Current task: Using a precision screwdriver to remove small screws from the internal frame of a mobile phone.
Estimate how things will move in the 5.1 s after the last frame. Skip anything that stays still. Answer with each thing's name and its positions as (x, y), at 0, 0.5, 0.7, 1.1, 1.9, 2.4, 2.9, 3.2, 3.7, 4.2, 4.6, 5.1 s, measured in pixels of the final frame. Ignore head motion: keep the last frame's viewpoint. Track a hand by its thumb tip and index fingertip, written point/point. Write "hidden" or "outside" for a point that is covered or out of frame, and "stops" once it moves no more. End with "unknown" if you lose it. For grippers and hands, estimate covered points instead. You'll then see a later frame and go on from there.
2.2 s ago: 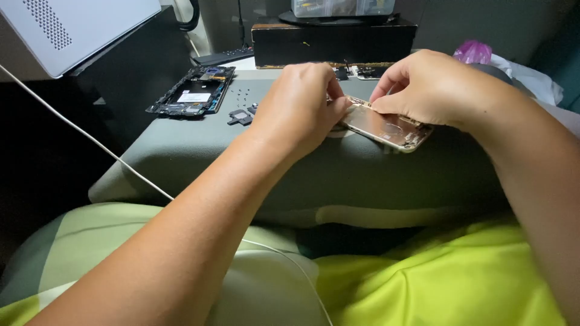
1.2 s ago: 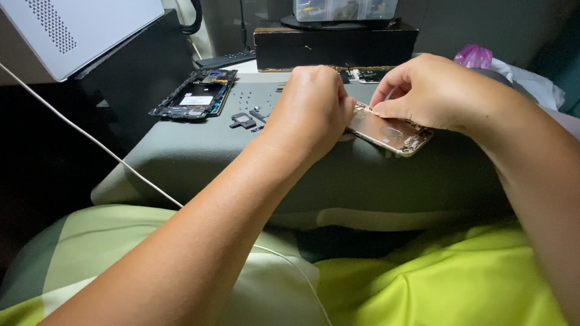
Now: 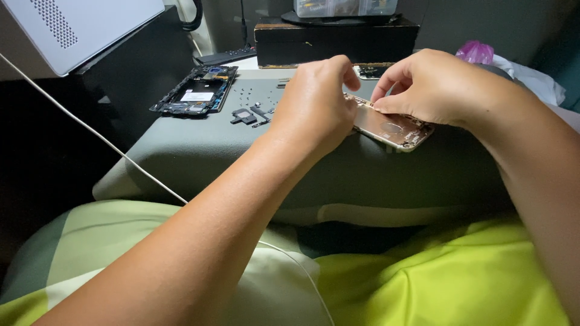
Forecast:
rose-gold phone back housing: (381, 122) (381, 122) (381, 122) (369, 116) (368, 115) (368, 115) (368, 115) (368, 115) (367, 116) (367, 129) (366, 130) (359, 128)
gold precision screwdriver: hidden hidden hidden (309, 39) (237, 15) hidden hidden hidden hidden hidden hidden (259, 88)
tiny metal bracket: hidden hidden hidden (308, 85) (305, 82) (343, 55) (354, 89) (353, 84) hidden hidden hidden hidden
left hand: (347, 106)/(352, 91) (347, 103)/(350, 94) (345, 103)/(349, 92) (292, 36)/(312, 21) outside (253, 1)/(237, 18) (348, 86)/(347, 91) (352, 81)/(344, 88) (324, 81)/(322, 90) (338, 110)/(341, 113) (334, 107)/(338, 114) (281, 8)/(293, 9)
right hand: (380, 108)/(375, 113) (380, 106)/(374, 114) (378, 107)/(375, 114) (372, 98)/(365, 101) (313, 82)/(315, 85) (348, 59)/(353, 76) (359, 93)/(367, 107) (356, 90)/(360, 98) (382, 111)/(382, 116) (372, 113)/(367, 122) (357, 110)/(364, 122) (360, 111)/(362, 120)

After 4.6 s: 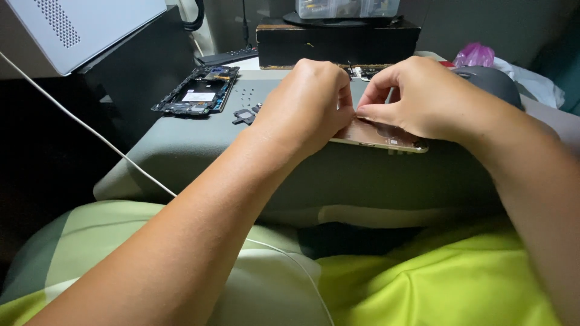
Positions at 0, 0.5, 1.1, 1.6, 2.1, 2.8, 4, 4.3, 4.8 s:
gold precision screwdriver: hidden (261, 90) (288, 93) (272, 48) (279, 54) (323, 61) (342, 108) stops
left hand: (336, 109)/(340, 116) (284, 10)/(296, 11) (282, 22)/(281, 31) (280, 44)/(282, 44) (286, 52)/(289, 51) (325, 56)/(309, 33) (340, 99)/(336, 131) (338, 95)/(341, 124) (335, 92)/(339, 118)
right hand: (359, 112)/(366, 124) (362, 113)/(364, 123) (381, 111)/(378, 128) (378, 111)/(375, 126) (381, 113)/(377, 126) (379, 110)/(375, 125) (381, 110)/(377, 125) (377, 110)/(374, 120) (375, 109)/(364, 108)

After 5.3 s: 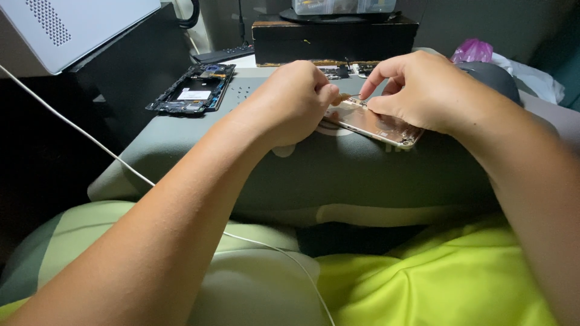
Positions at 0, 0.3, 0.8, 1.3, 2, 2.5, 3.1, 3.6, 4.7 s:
gold precision screwdriver: (339, 99) (343, 94) (352, 90) (351, 91) (350, 97) (349, 98) (339, 101) stops
left hand: (331, 86)/(335, 113) (335, 86)/(334, 109) (344, 88)/(351, 94) (342, 90)/(348, 95) (346, 91)/(346, 106) (345, 92)/(346, 108) (327, 90)/(330, 109) (331, 93)/(334, 115) (328, 92)/(335, 114)
right hand: (373, 105)/(361, 106) (376, 104)/(364, 108) (374, 105)/(366, 109) (376, 105)/(365, 109) (371, 105)/(367, 108) (371, 106)/(366, 107) (373, 103)/(369, 114) stops

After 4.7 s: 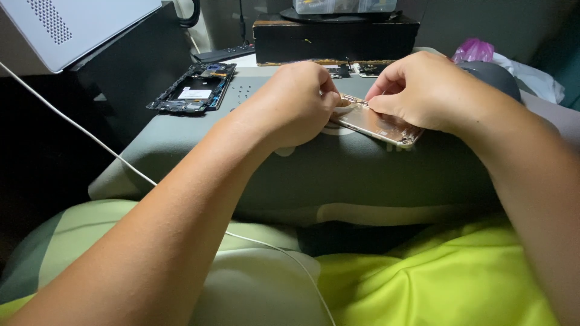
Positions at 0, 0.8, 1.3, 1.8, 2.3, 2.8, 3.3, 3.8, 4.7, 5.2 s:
left hand: (329, 91)/(336, 113) (333, 96)/(338, 108) (339, 101)/(336, 105) (344, 100)/(342, 100) (351, 98)/(334, 109) (351, 94)/(331, 107) (350, 94)/(339, 107) (341, 98)/(350, 102) (347, 98)/(332, 107) (353, 99)/(344, 107)

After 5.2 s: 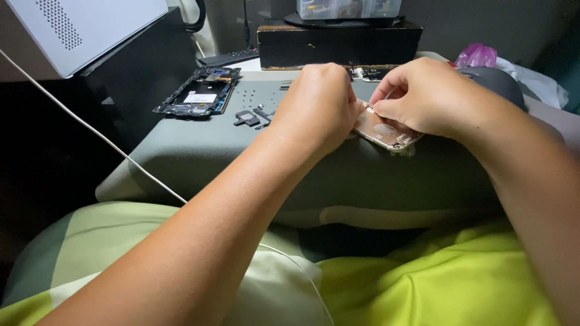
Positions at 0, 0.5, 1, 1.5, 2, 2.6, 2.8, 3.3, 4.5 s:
left hand: (358, 105)/(348, 112) (358, 98)/(351, 113) (355, 90)/(347, 110) (354, 88)/(348, 109) (351, 95)/(341, 109) (349, 97)/(343, 109) (351, 97)/(344, 110) (354, 99)/(346, 109) (346, 103)/(352, 107)

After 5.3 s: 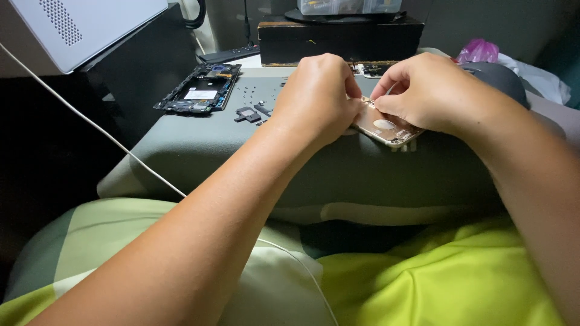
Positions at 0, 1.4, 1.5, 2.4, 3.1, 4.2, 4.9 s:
left hand: (352, 106)/(356, 105) (360, 95)/(345, 109) (357, 95)/(344, 109) (350, 106)/(354, 100) (350, 106)/(357, 96) (351, 94)/(352, 98) (352, 100)/(350, 101)

